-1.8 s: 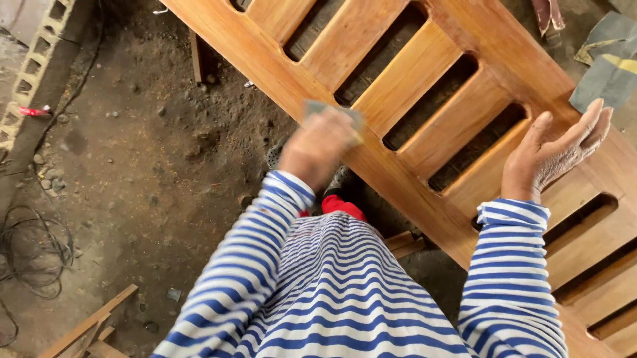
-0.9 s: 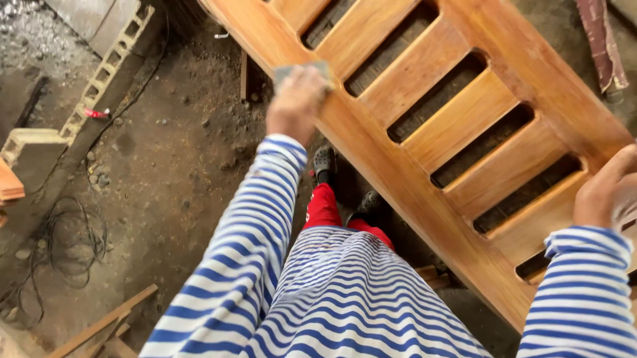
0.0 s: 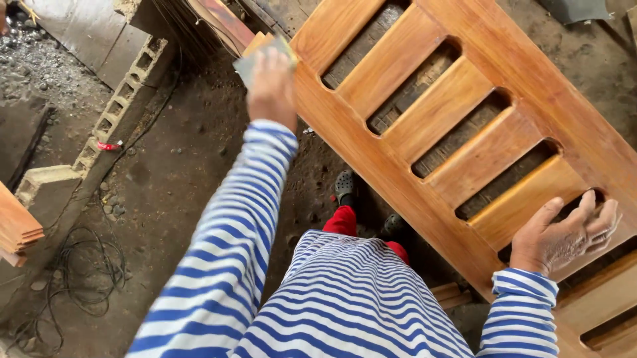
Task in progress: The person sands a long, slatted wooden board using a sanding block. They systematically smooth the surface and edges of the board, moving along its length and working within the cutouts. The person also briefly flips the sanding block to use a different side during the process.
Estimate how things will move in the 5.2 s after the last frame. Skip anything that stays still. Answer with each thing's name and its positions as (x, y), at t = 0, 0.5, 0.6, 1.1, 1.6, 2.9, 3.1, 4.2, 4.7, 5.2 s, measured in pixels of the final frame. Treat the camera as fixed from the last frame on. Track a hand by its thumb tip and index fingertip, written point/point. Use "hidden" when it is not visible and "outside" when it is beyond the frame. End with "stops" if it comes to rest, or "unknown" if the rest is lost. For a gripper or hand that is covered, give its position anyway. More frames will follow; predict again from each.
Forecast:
gray sandpaper-wrapped sanding block: (265, 62) (302, 76) (265, 45) (420, 211) (472, 236) (520, 318) (526, 322) (511, 314) (500, 308) (540, 331)
left hand: (292, 80)/(289, 59) (318, 94)/(331, 89) (293, 61)/(293, 50) (414, 234)/(435, 228) (460, 260)/(484, 264) (515, 326)/(520, 324) (533, 306)/(536, 303) (474, 195)/(492, 176) (468, 194)/(487, 178) (468, 195)/(492, 180)
right hand: (557, 200)/(586, 194) (557, 199)/(583, 194) (557, 199)/(585, 193) (591, 239)/(618, 225) outside outside/(576, 356) (540, 332)/(554, 321) (533, 314)/(532, 325) (522, 312)/(517, 323) (556, 335)/(553, 346)

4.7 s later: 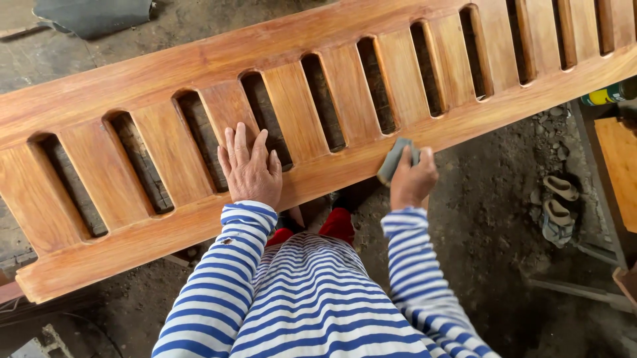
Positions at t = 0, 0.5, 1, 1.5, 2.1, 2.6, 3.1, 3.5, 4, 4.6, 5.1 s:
gray sandpaper-wrapped sanding block: (398, 161) (433, 136) (432, 134) (374, 163) (417, 136) (419, 136) (386, 156) (423, 129) (414, 134) (409, 134) (385, 151)
left hand: (275, 152)/(265, 132) (274, 152)/(266, 130) (279, 151)/(271, 129) (287, 129)/(284, 103) (220, 26)/(199, 3) (220, 27)/(202, 8) (222, 25)/(206, 11) (221, 25)/(207, 15) (222, 28)/(209, 18) (222, 26)/(213, 20) (224, 26)/(217, 24)
right hand: (407, 146)/(415, 155) (441, 126)/(448, 133) (441, 122)/(447, 132) (389, 148)/(392, 158) (428, 128)/(432, 137) (430, 128)/(435, 139) (404, 143)/(407, 154) (433, 120)/(437, 131) (424, 126)/(428, 136) (424, 126)/(425, 139) (404, 142)/(404, 155)

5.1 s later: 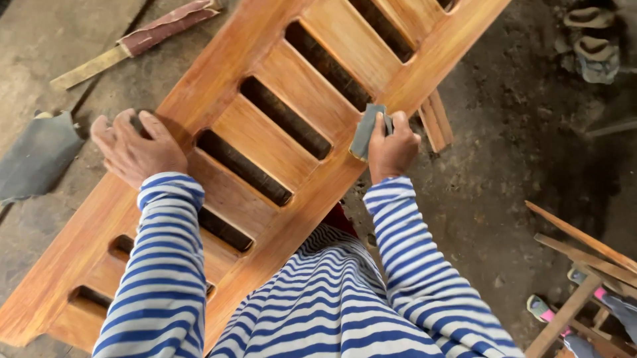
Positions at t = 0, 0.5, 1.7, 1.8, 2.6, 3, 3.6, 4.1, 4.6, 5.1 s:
gray sandpaper-wrapped sanding block: (370, 131) (373, 126) (418, 80) (421, 75) (393, 91) (391, 96) (387, 95) (389, 97) (370, 140) (411, 78)
right hand: (385, 112)/(391, 125) (386, 104)/(390, 120) (430, 62)/(439, 79) (434, 55)/(442, 73) (403, 76)/(411, 94) (401, 77)/(411, 95) (400, 77)/(412, 89) (399, 80)/(407, 92) (383, 118)/(390, 136) (420, 63)/(425, 75)

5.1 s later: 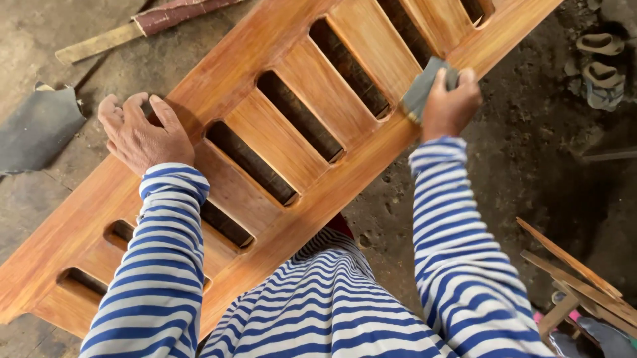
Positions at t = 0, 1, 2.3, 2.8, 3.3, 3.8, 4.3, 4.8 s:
gray sandpaper-wrapped sanding block: (428, 88) (389, 121) (401, 121) (386, 137) (395, 124) (447, 88) (463, 177) (436, 171)
right hand: (439, 74)/(443, 87) (403, 104)/(407, 119) (413, 102)/(419, 118) (400, 119)/(407, 136) (410, 105)/(417, 120) (461, 74)/(466, 86) (470, 164)/(472, 168) (440, 154)/(446, 167)

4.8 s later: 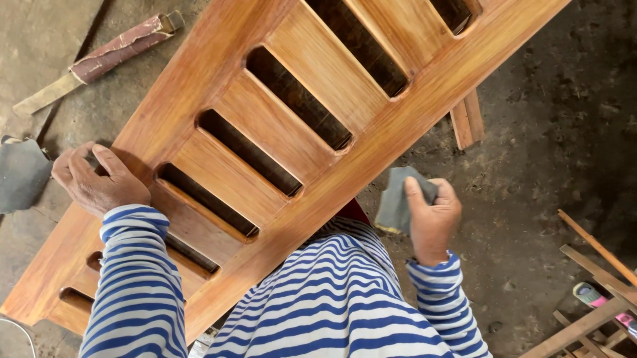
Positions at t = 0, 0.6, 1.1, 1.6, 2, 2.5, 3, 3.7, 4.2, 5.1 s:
gray sandpaper-wrapped sanding block: (403, 200) (407, 118) (365, 163) (355, 188) (409, 121) (353, 179) (344, 163) (276, 276) (263, 269) (270, 218)
left hand: (93, 150)/(93, 147) (94, 150)/(97, 150) (93, 152)/(94, 150) (99, 147)/(89, 146) (100, 147)/(80, 145) (98, 148)/(83, 145) (103, 144)/(87, 143) (188, 263)/(175, 238) (256, 245)/(263, 236) (245, 213)/(251, 218)
right hand: (409, 180)/(415, 195) (424, 99)/(435, 124) (376, 145)/(382, 165) (368, 168)/(377, 180) (420, 101)/(431, 113) (364, 160)/(372, 172) (354, 145)/(364, 155) (281, 262)/(287, 264) (263, 262)/(271, 262) (368, 244)/(348, 240)

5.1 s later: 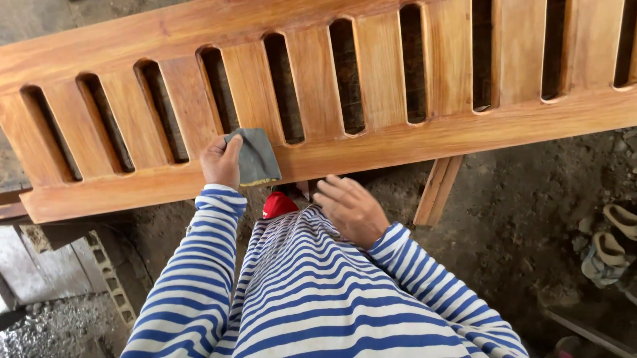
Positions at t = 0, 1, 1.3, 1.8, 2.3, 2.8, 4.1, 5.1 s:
gray sandpaper-wrapped sanding block: (253, 156) (236, 169) (190, 198) (184, 197) (189, 191) (269, 171) (266, 156) (246, 156)
left hand: (237, 138)/(238, 145) (224, 151)/(229, 151) (175, 181)/(177, 180) (168, 182)/(167, 196) (166, 181)/(174, 195) (254, 164)/(259, 173) (256, 148)/(257, 161) (238, 144)/(241, 159)
right hand: (323, 212)/(312, 199) (514, 135)/(534, 119) (386, 72)/(394, 50) (356, 42)/(370, 12) (352, 45)/(359, 21) outside outside outside

